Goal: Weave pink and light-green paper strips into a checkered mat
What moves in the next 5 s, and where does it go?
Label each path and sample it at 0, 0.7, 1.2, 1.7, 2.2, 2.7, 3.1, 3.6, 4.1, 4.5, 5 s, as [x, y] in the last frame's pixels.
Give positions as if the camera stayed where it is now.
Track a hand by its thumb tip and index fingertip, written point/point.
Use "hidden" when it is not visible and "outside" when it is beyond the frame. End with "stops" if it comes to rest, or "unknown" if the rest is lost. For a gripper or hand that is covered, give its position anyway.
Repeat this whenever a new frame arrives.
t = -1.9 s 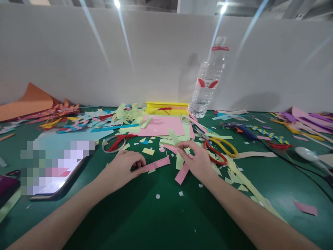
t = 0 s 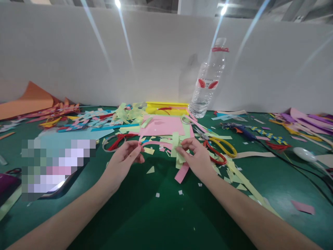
folded pink paper strip: [153, 143] [157, 151] [157, 150] [156, 155] [158, 155] [159, 153] [166, 164] [169, 171] [154, 149] [149, 148] [148, 147]
folded light-green paper strip: [176, 144] [176, 141] [181, 145] [177, 150] [177, 151] [177, 160] [180, 150] [174, 150] [172, 164] [175, 166] [176, 153]
left hand: [143, 144]/[141, 146] [149, 152]/[148, 153] [150, 155]/[148, 155] [153, 158]/[151, 158] [151, 156]/[151, 155] [155, 163]/[152, 162] [157, 172]/[153, 171] [155, 175]/[156, 173] [147, 159]/[146, 155] [144, 154]/[138, 151] [145, 153]/[141, 154]
right hand: [176, 148]/[181, 146] [180, 147]/[178, 144] [180, 151]/[178, 147] [182, 152]/[174, 144] [179, 153]/[170, 149] [180, 155]/[169, 151] [181, 153]/[172, 146] [172, 164]/[172, 157] [180, 158]/[177, 170] [178, 162]/[173, 169] [175, 151]/[174, 160]

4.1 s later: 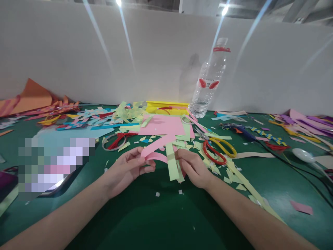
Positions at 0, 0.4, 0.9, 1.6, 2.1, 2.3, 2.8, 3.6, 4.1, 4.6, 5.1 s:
folded pink paper strip: [155, 148] [150, 148] [148, 146] [154, 153] [155, 166] [159, 163] [156, 168] [153, 155] [156, 157] [148, 144] [151, 146]
folded light-green paper strip: [173, 163] [176, 165] [176, 153] [182, 149] [188, 159] [185, 158] [179, 151] [174, 148] stops
left hand: [147, 158]/[147, 154] [144, 153]/[138, 150] [145, 152]/[142, 153] [152, 157]/[145, 166] [147, 156]/[150, 157] [148, 158]/[150, 157] [153, 149]/[160, 166] [151, 140]/[150, 154] [157, 143]/[160, 156] [150, 140]/[153, 142] [152, 141]/[154, 142]
right hand: [180, 158]/[177, 169] [178, 162]/[173, 169] [175, 151]/[174, 160] [185, 147]/[176, 144] [179, 149]/[186, 138] [177, 150]/[176, 138] [179, 141]/[177, 137] [177, 137]/[174, 133] [178, 135]/[175, 136] [176, 138]/[174, 140] [175, 138]/[177, 139]

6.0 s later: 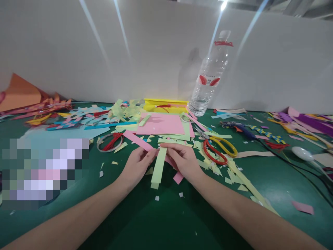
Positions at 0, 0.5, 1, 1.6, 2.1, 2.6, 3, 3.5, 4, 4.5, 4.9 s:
folded pink paper strip: [146, 146] [145, 146] [149, 144] [160, 170] [170, 160] [176, 161] [173, 153] [180, 158] [185, 162] [186, 160] [175, 148]
folded light-green paper strip: [159, 167] [158, 172] [166, 172] [161, 166] [153, 171] [157, 173] [156, 176] [157, 179] [161, 185] [165, 181] [160, 173]
left hand: [159, 149]/[156, 158] [156, 149]/[152, 158] [164, 155]/[160, 154] [162, 153]/[158, 155] [158, 153]/[158, 147] [163, 151]/[160, 157] [157, 149]/[156, 157] [163, 153]/[161, 161] [168, 161]/[168, 154] [166, 158]/[167, 158] [159, 150]/[158, 155]
right hand: [167, 148]/[159, 147] [160, 153]/[159, 148] [162, 150]/[163, 150] [164, 155]/[164, 155] [172, 150]/[172, 151] [171, 152]/[171, 150] [193, 138]/[177, 134] [167, 168]/[164, 162] [171, 159]/[170, 165] [170, 158]/[172, 170] [178, 146]/[177, 160]

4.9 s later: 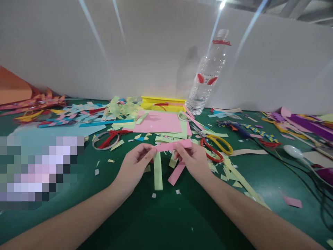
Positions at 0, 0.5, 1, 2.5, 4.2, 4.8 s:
folded pink paper strip: [172, 146] [166, 143] [164, 140] [164, 139] [173, 148] [184, 171]
folded light-green paper strip: [158, 171] [152, 164] [150, 163] [150, 163] [153, 170] [156, 182]
folded light-green paper strip: [173, 160] [173, 160] [176, 160] [187, 136] [191, 138] [191, 152]
left hand: [157, 148]/[155, 152] [153, 144]/[153, 146] [150, 143]/[150, 145] [150, 142]/[149, 144] [158, 147]/[156, 148] [166, 158]/[165, 161]
right hand: [176, 143]/[175, 157] [184, 141]/[182, 137] [182, 155]/[175, 158] [190, 141]/[187, 130] [195, 132]/[188, 132] [184, 137]/[183, 143]

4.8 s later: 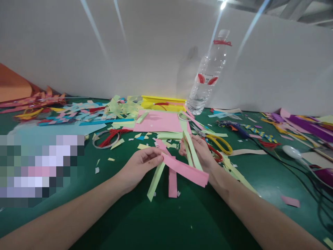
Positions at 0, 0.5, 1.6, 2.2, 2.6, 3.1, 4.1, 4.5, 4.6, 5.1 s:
folded pink paper strip: [184, 169] [189, 185] [188, 180] [182, 178] [184, 183] [184, 186] [184, 186] [184, 186] [184, 186] [185, 178]
folded light-green paper strip: [156, 181] [157, 190] [157, 186] [154, 189] [154, 191] [155, 192] [155, 192] [154, 192] [155, 192] [154, 187]
folded light-green paper strip: [191, 151] [185, 154] [182, 150] [182, 151] [183, 150] [184, 149] [182, 151] [182, 151] [182, 151] [180, 146]
left hand: [166, 157]/[165, 160] [171, 167]/[172, 170] [170, 162]/[170, 166] [171, 164]/[171, 163] [171, 167]/[171, 167] [172, 170]/[173, 169] [172, 170]/[173, 169] [172, 171]/[172, 169] [172, 171]/[172, 169] [169, 162]/[169, 161]

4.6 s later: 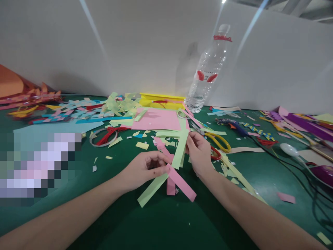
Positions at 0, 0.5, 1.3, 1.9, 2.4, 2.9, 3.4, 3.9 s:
folded pink paper strip: [182, 183] [183, 176] [172, 150] [165, 137] [162, 135] [164, 136] [168, 141] [163, 136]
folded light-green paper strip: [152, 190] [152, 185] [143, 171] [144, 163] [142, 160] [144, 161] [146, 165] [145, 161]
folded light-green paper strip: [180, 149] [178, 144] [190, 148] [180, 154] [181, 150] [181, 154] [176, 161] [183, 150]
left hand: [170, 168]/[171, 166] [167, 160]/[167, 159] [154, 144]/[153, 141] [148, 141]/[147, 137] [144, 138]/[145, 134] [146, 139]/[145, 136] [149, 141]/[148, 138] [146, 139]/[145, 137]
right hand: [185, 134]/[184, 140] [182, 136]/[180, 141] [183, 134]/[182, 138] [181, 137]/[180, 141] [185, 135]/[181, 139] [182, 137]/[181, 142] [180, 141]/[179, 145] [187, 134]/[184, 139]

